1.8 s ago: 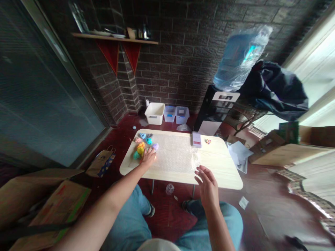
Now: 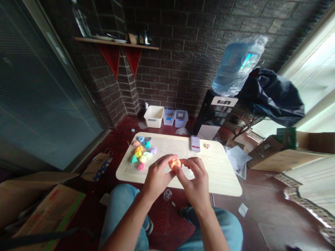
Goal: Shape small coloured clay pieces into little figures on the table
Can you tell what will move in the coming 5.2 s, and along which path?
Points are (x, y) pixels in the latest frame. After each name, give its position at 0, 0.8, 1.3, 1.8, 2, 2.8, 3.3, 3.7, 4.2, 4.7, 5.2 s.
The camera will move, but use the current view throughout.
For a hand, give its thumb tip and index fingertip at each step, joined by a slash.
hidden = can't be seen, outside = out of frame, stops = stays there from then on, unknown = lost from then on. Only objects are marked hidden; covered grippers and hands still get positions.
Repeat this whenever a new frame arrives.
right hand: (178, 166)/(178, 163) (181, 168)/(179, 165) (183, 167)/(180, 164) (183, 166)/(183, 163) (182, 166)/(182, 165) (186, 168)/(183, 168) (184, 168)/(184, 162) (183, 168)/(183, 166) (183, 168)/(183, 170) (184, 168)/(182, 167) (179, 169)/(178, 164)

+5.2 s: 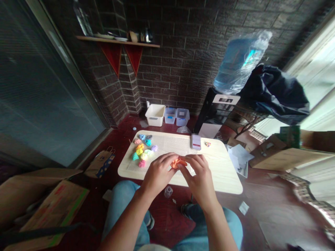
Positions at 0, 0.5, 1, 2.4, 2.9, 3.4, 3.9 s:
large orange clay lump: (177, 163) (176, 164) (175, 163) (174, 162) (173, 156) stops
left hand: (175, 164)/(181, 157) (175, 164)/(181, 157) (175, 164)/(180, 157) (179, 169)/(176, 159) (180, 159)/(178, 154) (180, 155)/(177, 152) (179, 157)/(177, 154)

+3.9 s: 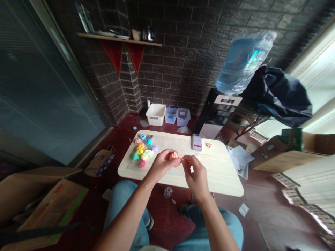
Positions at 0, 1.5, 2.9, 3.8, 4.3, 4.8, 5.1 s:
large orange clay lump: (174, 155) (162, 159) (157, 160) hidden hidden hidden hidden
small orange clay piece: hidden (196, 153) (182, 162) (180, 161) (182, 163) (183, 166) (183, 168)
left hand: (181, 159)/(178, 156) (166, 158)/(164, 157) (180, 160)/(183, 159) (180, 161)/(185, 160) (182, 160)/(178, 150) (182, 166)/(184, 156) (186, 174)/(189, 162)
right hand: (184, 161)/(181, 162) (196, 154)/(195, 151) (182, 165)/(182, 150) (182, 165)/(179, 158) (182, 163)/(182, 162) (186, 162)/(183, 167) (185, 165)/(182, 169)

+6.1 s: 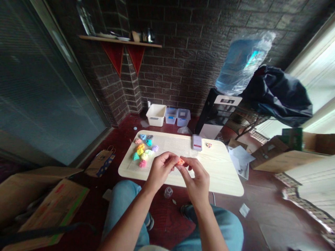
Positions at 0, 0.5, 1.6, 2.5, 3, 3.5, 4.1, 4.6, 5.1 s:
left hand: (179, 157)/(179, 162) (181, 161)/(183, 157) (181, 161)/(181, 160) (179, 156)/(180, 158) (184, 161)/(184, 161) (185, 165)/(183, 168) (180, 159)/(181, 161) (180, 158)/(181, 160) (172, 150)/(182, 151)
right hand: (179, 166)/(180, 160) (185, 162)/(183, 162) (184, 161)/(182, 162) (183, 160)/(181, 161) (187, 160)/(185, 162) (186, 161)/(184, 161) (188, 159)/(185, 162) (187, 159)/(184, 162) (190, 157)/(185, 160)

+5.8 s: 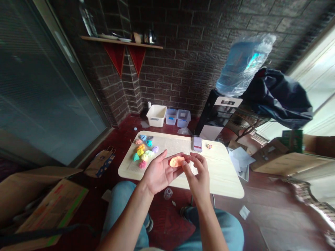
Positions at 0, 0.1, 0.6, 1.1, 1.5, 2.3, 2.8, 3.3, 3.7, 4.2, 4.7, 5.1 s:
small orange clay piece: (176, 162) (176, 162) (179, 160) (182, 162) (182, 162) (183, 162) (182, 161) (182, 161) (181, 163) (182, 164) stops
left hand: (169, 150)/(184, 154) (169, 150)/(183, 154) (174, 156)/(186, 157) (180, 162)/(185, 158) (182, 162)/(188, 159) (181, 162)/(187, 160) (182, 162)/(188, 158) (182, 162)/(187, 156) (181, 162)/(183, 155) (181, 162)/(185, 155) (184, 166)/(187, 156) (184, 163)/(187, 160)
right hand: (185, 161)/(184, 157) (184, 163)/(184, 159) (188, 160)/(187, 162) (192, 161)/(190, 155) (189, 163)/(188, 156) (189, 163)/(184, 156) (185, 164)/(182, 157) (184, 166)/(182, 162) (185, 166)/(181, 160) (183, 165)/(180, 161) (186, 166)/(183, 163) (188, 169)/(186, 158)

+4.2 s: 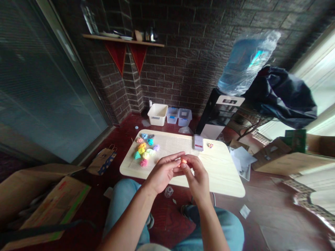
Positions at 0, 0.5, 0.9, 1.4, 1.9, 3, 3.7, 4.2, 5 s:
small orange clay piece: (183, 162) (186, 163) (186, 162) (184, 162) (173, 156) (151, 153) (154, 151) (159, 155) hidden
left hand: (182, 161)/(186, 153) (185, 164)/(189, 155) (185, 162)/(188, 159) (184, 158)/(186, 161) (173, 153)/(175, 151) (152, 151)/(153, 154) (153, 152)/(154, 150) (160, 155)/(162, 156) (163, 159)/(163, 156)
right hand: (184, 163)/(181, 160) (187, 164)/(184, 162) (189, 167)/(187, 156) (188, 166)/(185, 157) (186, 161)/(183, 157) (160, 163)/(162, 161) (162, 154)/(163, 152) (160, 154)/(157, 152) (163, 162)/(159, 154)

